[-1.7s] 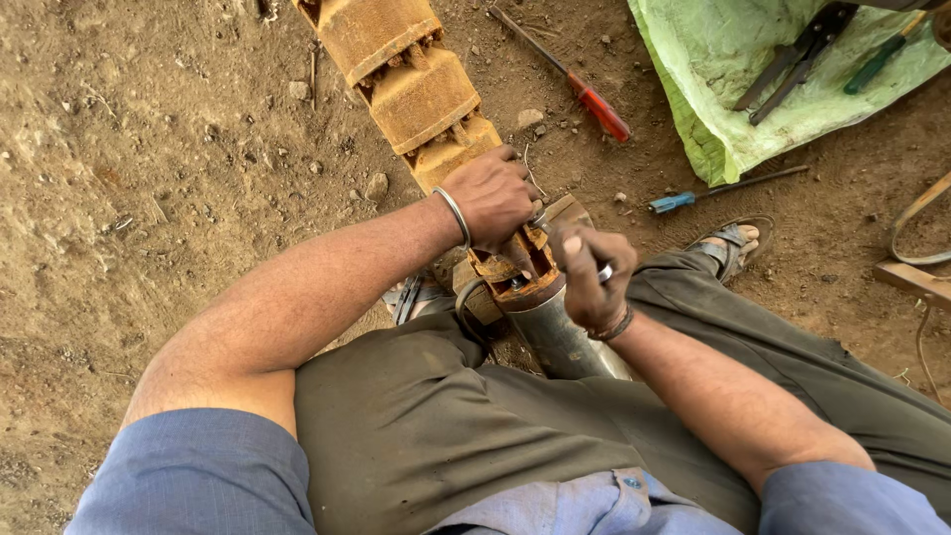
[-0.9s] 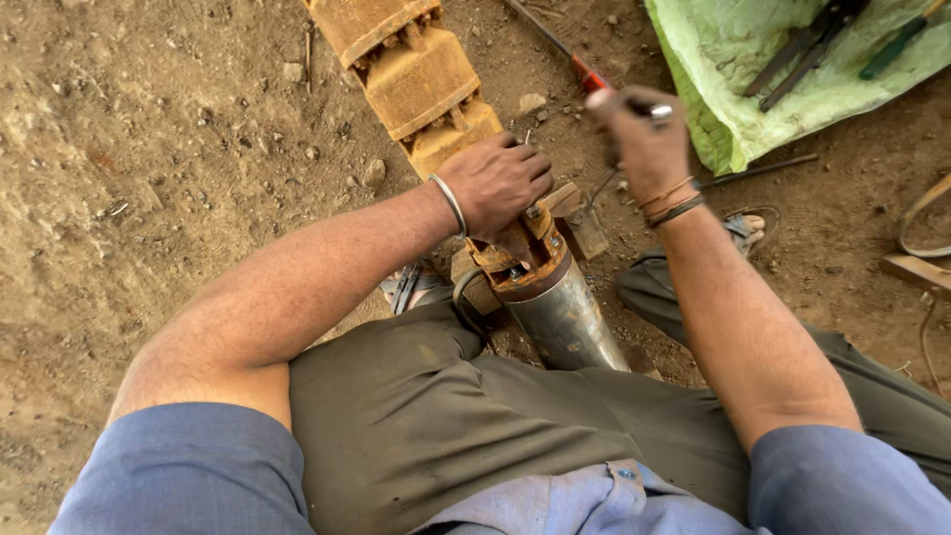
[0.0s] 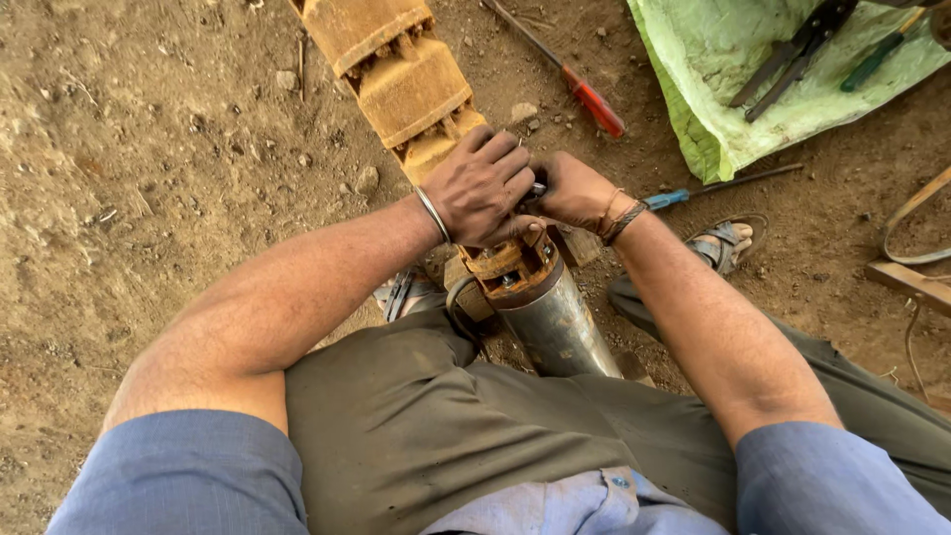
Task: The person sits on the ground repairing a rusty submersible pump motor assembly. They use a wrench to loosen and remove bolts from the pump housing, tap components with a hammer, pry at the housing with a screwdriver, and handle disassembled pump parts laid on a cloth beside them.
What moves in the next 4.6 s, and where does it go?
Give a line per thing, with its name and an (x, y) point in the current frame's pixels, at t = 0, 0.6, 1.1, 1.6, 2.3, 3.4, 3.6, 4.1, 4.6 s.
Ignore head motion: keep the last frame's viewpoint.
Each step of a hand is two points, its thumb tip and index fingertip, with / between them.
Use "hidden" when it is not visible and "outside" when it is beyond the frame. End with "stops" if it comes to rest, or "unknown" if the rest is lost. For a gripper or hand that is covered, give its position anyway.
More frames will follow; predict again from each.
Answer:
silver combination wrench: (535, 195) (541, 183) (598, 167) (846, 81) (613, 155) (588, 194) (588, 198) (577, 224) (587, 225)
long rusty submersible pump assembly: (449, 160) (449, 160) (451, 155) (401, 127) (425, 148) (448, 156) (451, 155) (451, 158) (442, 159)
left hand: (540, 228)/(524, 179) (540, 218)/(514, 182) (515, 196)/(512, 183) (482, 207)/(474, 195) (493, 211)/(487, 197) (510, 193)/(487, 194) (515, 193)/(492, 196) (521, 194)/(500, 195) (545, 279)/(554, 202)
right hand: (524, 211)/(525, 195) (541, 202)/(546, 189) (580, 178)/(597, 161) outside/(870, 1) (705, 58)/(670, 86) (678, 117)/(642, 146) (686, 133)/(648, 179) (648, 182)/(641, 219) (770, 129)/(651, 172)

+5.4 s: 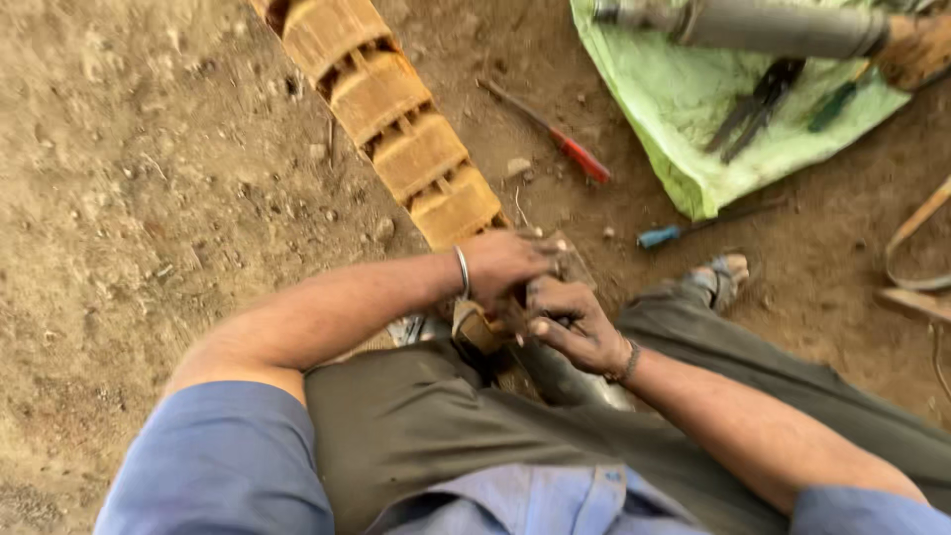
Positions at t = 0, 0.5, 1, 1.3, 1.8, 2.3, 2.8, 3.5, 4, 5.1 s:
silver combination wrench: (538, 290) (618, 202) (595, 228) (586, 229) (586, 238) (595, 239) (578, 264) (577, 301) (640, 174) (604, 248)
long rusty submersible pump assembly: (450, 205) (455, 190) (462, 198) (461, 199) (458, 200) (445, 207) (440, 218) (464, 211) (481, 194) (494, 218)
left hand: (499, 317)/(559, 256) (488, 304)/(508, 240) (495, 308)/(497, 249) (493, 309)/(496, 246) (501, 314)/(514, 248) (573, 300)/(536, 251) (556, 308)/(536, 251) (548, 324)/(556, 271) (518, 268)/(531, 221) (601, 307)/(567, 252)
right hand: (533, 305)/(536, 317) (691, 118)/(683, 177) (653, 137)/(656, 179) (646, 151)/(649, 186) (667, 171)/(655, 212) (686, 153)/(640, 187) (646, 164)/(596, 194) (576, 325)/(565, 270) (635, 216)/(623, 210) (632, 243)/(625, 237)

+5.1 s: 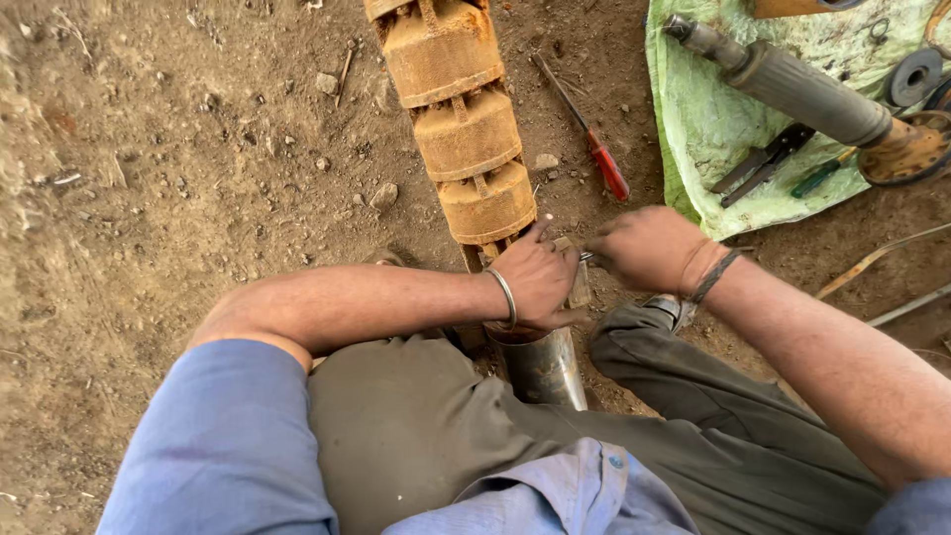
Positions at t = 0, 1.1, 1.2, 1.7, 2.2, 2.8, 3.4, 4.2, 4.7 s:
silver combination wrench: (585, 256) (548, 241) (541, 256) (524, 259) (445, 226) (395, 203) (328, 172) (473, 237) (549, 263)
ball-peen hammer with metal handle: hidden hidden hidden hidden hidden (571, 487) (586, 480) (641, 427) (708, 362)
long rusty submersible pump assembly: (486, 201) (431, 192) (431, 193) (427, 180) (392, 156) (368, 78) (334, 119) (413, 155) (447, 176)
left hand: (575, 313)/(550, 251) (514, 293)/(502, 254) (514, 296)/(506, 254) (502, 302)/(508, 254) (436, 275)/(467, 228) (390, 189)/(403, 166) (345, 209)/(365, 185) (456, 290)/(483, 240) (520, 288)/(517, 263)
right hand: (612, 256)/(604, 247) (625, 140)/(587, 121) (620, 157)/(574, 137) (679, 148)/(612, 135) (699, 465)/(690, 459) (530, 466)/(520, 464) (567, 463)/(574, 467) (732, 338)/(731, 327) (688, 279)/(663, 295)

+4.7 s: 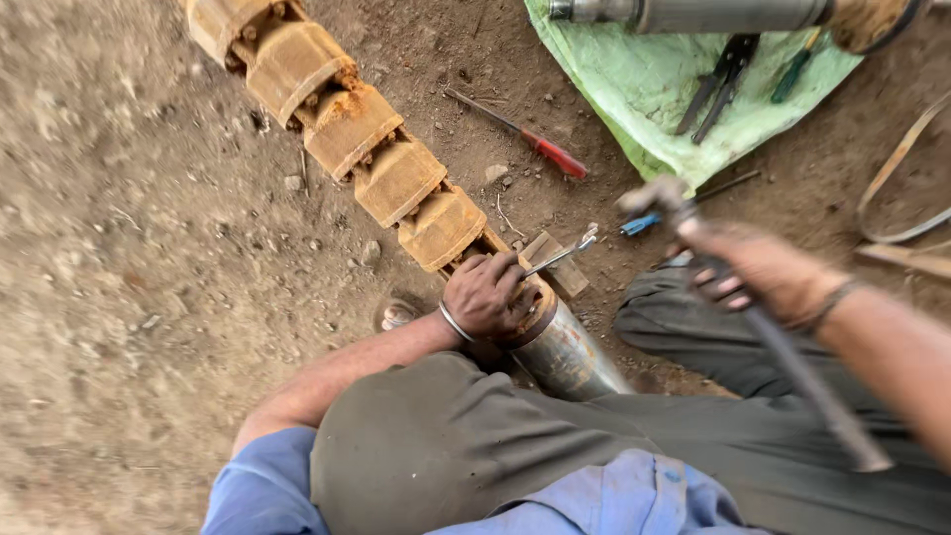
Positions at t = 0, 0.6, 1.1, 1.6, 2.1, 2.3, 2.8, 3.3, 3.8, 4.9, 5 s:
silver combination wrench: (553, 260) (547, 258) (546, 258) (546, 258) (548, 262) (550, 272) (543, 274) (542, 279) (524, 293) (531, 292) (466, 174)
ball-peen hammer with metal handle: (750, 305) (665, 314) (676, 311) (667, 330) (688, 295) (705, 303) (697, 326) (689, 329) (652, 359) (729, 345) (727, 344)
left hand: (534, 292)/(522, 270) (535, 291)/(518, 276) (533, 290)/(516, 276) (531, 287)/(514, 275) (532, 286)/(515, 275) (531, 289)/(512, 286) (534, 287)/(510, 279) (540, 295)/(521, 280) (535, 304)/(524, 279) (529, 272)/(534, 265) (498, 170)/(507, 178)
right hand: (698, 227)/(684, 252) (607, 257)/(608, 281) (616, 248)/(617, 272) (623, 237)/(625, 265) (621, 244)/(617, 247) (646, 227)/(653, 255) (639, 251)/(641, 273) (632, 273)/(639, 290) (617, 275)/(628, 288) (690, 269)/(690, 283) (680, 268)/(683, 283)

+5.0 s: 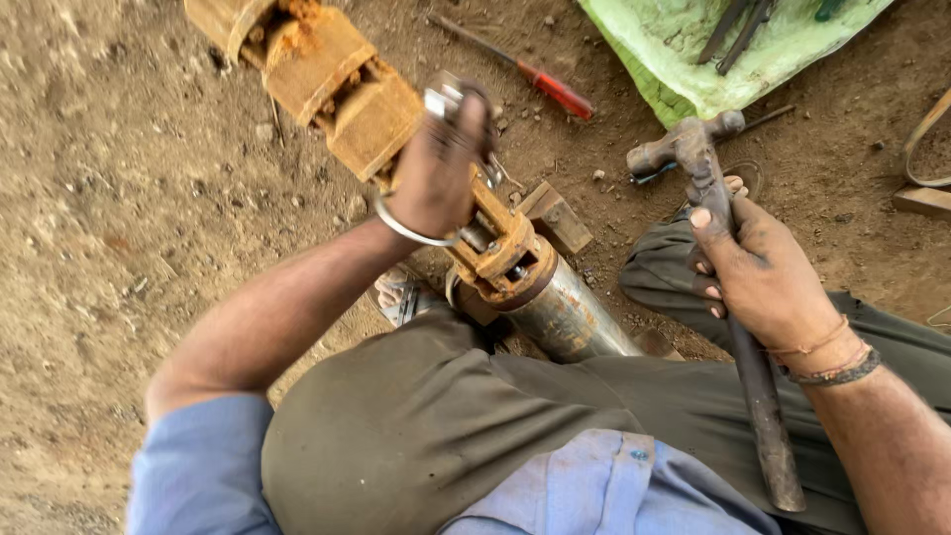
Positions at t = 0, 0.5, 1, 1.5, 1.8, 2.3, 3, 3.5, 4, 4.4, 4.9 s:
silver combination wrench: (453, 119) (556, 95) (560, 126) (590, 127) (622, 116) (550, 161) (416, 246) (457, 241) (473, 245) (470, 247) (462, 254)
ball-peen hammer with metal handle: (739, 305) (709, 312) (724, 258) (749, 182) (800, 175) (813, 124) (807, 145) (797, 130) (786, 155) (747, 162) (607, 263)
left hand: (489, 114)/(500, 122) (557, 93)/(570, 81) (568, 137)/(573, 114) (618, 123)/(618, 104) (636, 113)/(632, 99) (630, 69)/(632, 57) (337, 192)/(369, 242) (387, 228)/(417, 267) (416, 232)/(430, 260) (414, 238)/(427, 276) (408, 244)/(422, 271)
right hand: (692, 221)/(694, 237) (671, 218)/(672, 232) (671, 176)/(678, 198) (704, 109)/(708, 128) (760, 74)/(758, 92) (801, 15)/(786, 47) (767, 46)/(758, 70) (745, 49)/(740, 67) (730, 66)/(728, 79) (664, 128)/(670, 125) (561, 254)/(578, 233)

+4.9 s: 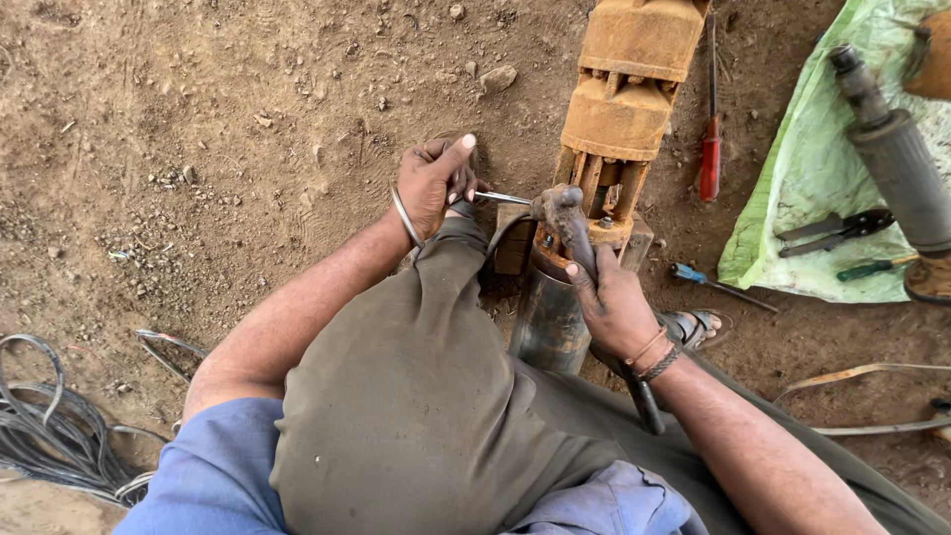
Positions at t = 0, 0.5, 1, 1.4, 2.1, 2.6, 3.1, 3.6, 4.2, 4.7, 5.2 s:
silver combination wrench: (498, 196) (494, 192) (522, 181) (534, 181) (538, 180) (554, 182) (547, 192) (535, 191) (519, 188) (502, 197) (493, 199)
ball-peen hammer with metal handle: (603, 305) (612, 301) (644, 262) (704, 227) (717, 85) outside (368, 77) (300, 95) (308, 135) (301, 164) (242, 179)
left hand: (465, 144)/(451, 177) (500, 173)/(474, 179) (544, 182)/(543, 187) (556, 183)/(561, 182) (525, 172)/(523, 185) (548, 169)/(541, 201) (513, 200)/(512, 201) (228, 49)/(259, 57) (210, 80)/(227, 97) (151, 100)/(164, 118) (41, 139)/(38, 138)
right hand: (579, 269)/(601, 265) (570, 267)/(592, 267) (620, 248)/(638, 244) (667, 241)/(662, 223) (620, 85)/(626, 116) (337, 22)/(407, 54) (314, 80)/(345, 85) (322, 116)/(323, 94) (493, 197)/(483, 159) (520, 209)/(491, 177) (496, 205)/(477, 170)

